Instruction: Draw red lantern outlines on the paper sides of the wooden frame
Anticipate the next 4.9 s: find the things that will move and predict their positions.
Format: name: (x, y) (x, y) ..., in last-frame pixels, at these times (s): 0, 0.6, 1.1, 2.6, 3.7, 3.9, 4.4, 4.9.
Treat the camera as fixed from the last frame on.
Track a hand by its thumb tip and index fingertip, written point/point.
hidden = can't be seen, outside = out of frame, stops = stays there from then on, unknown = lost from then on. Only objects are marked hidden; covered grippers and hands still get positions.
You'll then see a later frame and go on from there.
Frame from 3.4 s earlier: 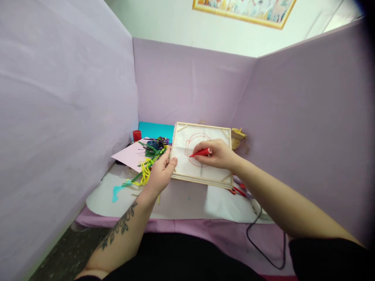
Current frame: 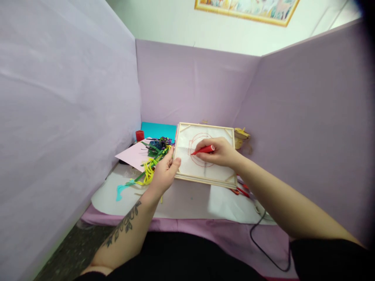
red marker: (204, 150) (207, 151) (211, 152) (214, 152) (212, 153) (213, 153) (220, 149) (247, 185)
left hand: (180, 159)/(175, 145) (180, 159)/(173, 146) (180, 159)/(174, 146) (180, 159)/(173, 146) (180, 159)/(173, 146) (180, 159)/(173, 146) (180, 159)/(174, 146) (183, 166)/(175, 151)
right hand: (199, 155)/(197, 153) (202, 157)/(200, 156) (205, 158)/(204, 160) (208, 159)/(209, 161) (207, 159)/(208, 160) (207, 160)/(209, 161) (213, 154)/(216, 155) (238, 179)/(234, 177)

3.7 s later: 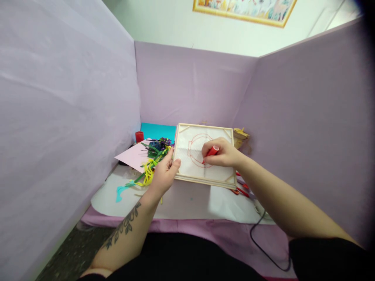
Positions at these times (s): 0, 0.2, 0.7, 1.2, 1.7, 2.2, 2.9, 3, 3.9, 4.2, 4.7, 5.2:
red marker: (212, 153) (213, 154) (220, 150) (246, 185) (234, 183) (230, 181) (233, 180) (230, 180) (230, 180) (231, 180) (243, 178) (239, 172)
left hand: (180, 159)/(173, 147) (180, 160)/(173, 147) (180, 160)/(174, 147) (183, 167)/(174, 152) (184, 171)/(175, 155) stops
right hand: (206, 159)/(207, 161) (207, 160)/(208, 162) (213, 154)/(215, 155) (237, 179)/(233, 177) (226, 180)/(227, 180) (224, 179)/(223, 178) (225, 177)/(225, 176) (224, 177)/(224, 177) (223, 178)/(223, 177) (223, 178)/(223, 176) (235, 174)/(234, 173) (233, 169)/(233, 166)

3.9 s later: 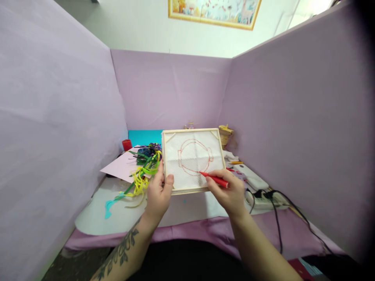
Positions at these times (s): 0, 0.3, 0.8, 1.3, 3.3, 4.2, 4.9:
red marker: (215, 179) (216, 179) (226, 175) (223, 170) (218, 175) (217, 176) (224, 176)
right hand: (209, 177)/(209, 177) (209, 177)/(209, 176) (219, 172)/(219, 172) (217, 168)/(217, 165) (211, 172)/(211, 173) (211, 175)/(210, 175) (216, 172)/(216, 173)

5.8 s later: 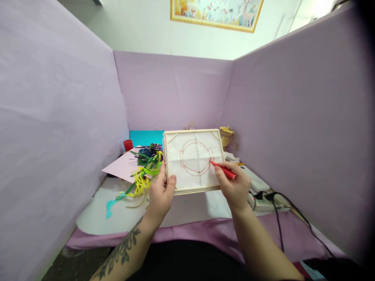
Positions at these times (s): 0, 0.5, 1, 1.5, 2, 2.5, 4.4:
wooden frame with paper sides: (195, 161) (195, 161) (195, 161) (195, 161) (195, 161) (195, 161) (188, 135)
red marker: (224, 171) (223, 170) (221, 175) (220, 175) (218, 177) (217, 178) (218, 109)
left hand: (173, 176)/(164, 161) (173, 176)/(164, 161) (173, 176)/(164, 161) (173, 176)/(164, 161) (173, 176)/(163, 161) (173, 176)/(163, 161) (184, 176)/(184, 162)
right hand: (218, 167)/(217, 165) (217, 168)/(216, 166) (215, 172)/(214, 173) (214, 172)/(213, 173) (212, 174)/(212, 175) (211, 177)/(210, 176) (214, 116)/(216, 108)

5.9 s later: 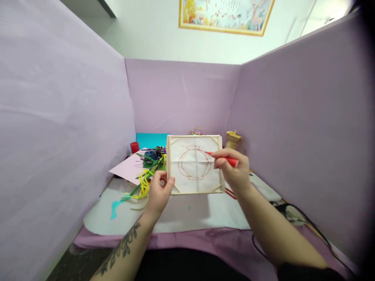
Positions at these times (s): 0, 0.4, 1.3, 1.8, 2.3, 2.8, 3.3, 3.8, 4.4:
red marker: (223, 158) (209, 167) (206, 162) (206, 163) (204, 165) (203, 167) (203, 168) (202, 171) (202, 173)
right hand: (219, 157)/(212, 156) (201, 164)/(201, 162) (200, 162)/(199, 158) (199, 162)/(199, 158) (198, 164)/(196, 160) (196, 166)/(195, 164) (196, 168)/(194, 167) (195, 170)/(193, 170) (195, 172)/(194, 172)

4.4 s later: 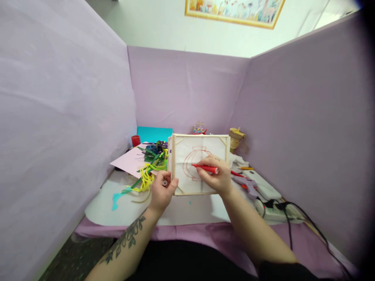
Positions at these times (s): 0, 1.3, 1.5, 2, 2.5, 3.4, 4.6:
red marker: (206, 168) (210, 177) (208, 177) (207, 177) (209, 178) (238, 178) (210, 159)
right hand: (199, 167)/(198, 167) (203, 177)/(200, 176) (201, 178)/(198, 176) (202, 178)/(200, 178) (203, 180)/(201, 180) (230, 172)/(229, 172) (203, 157)/(202, 154)

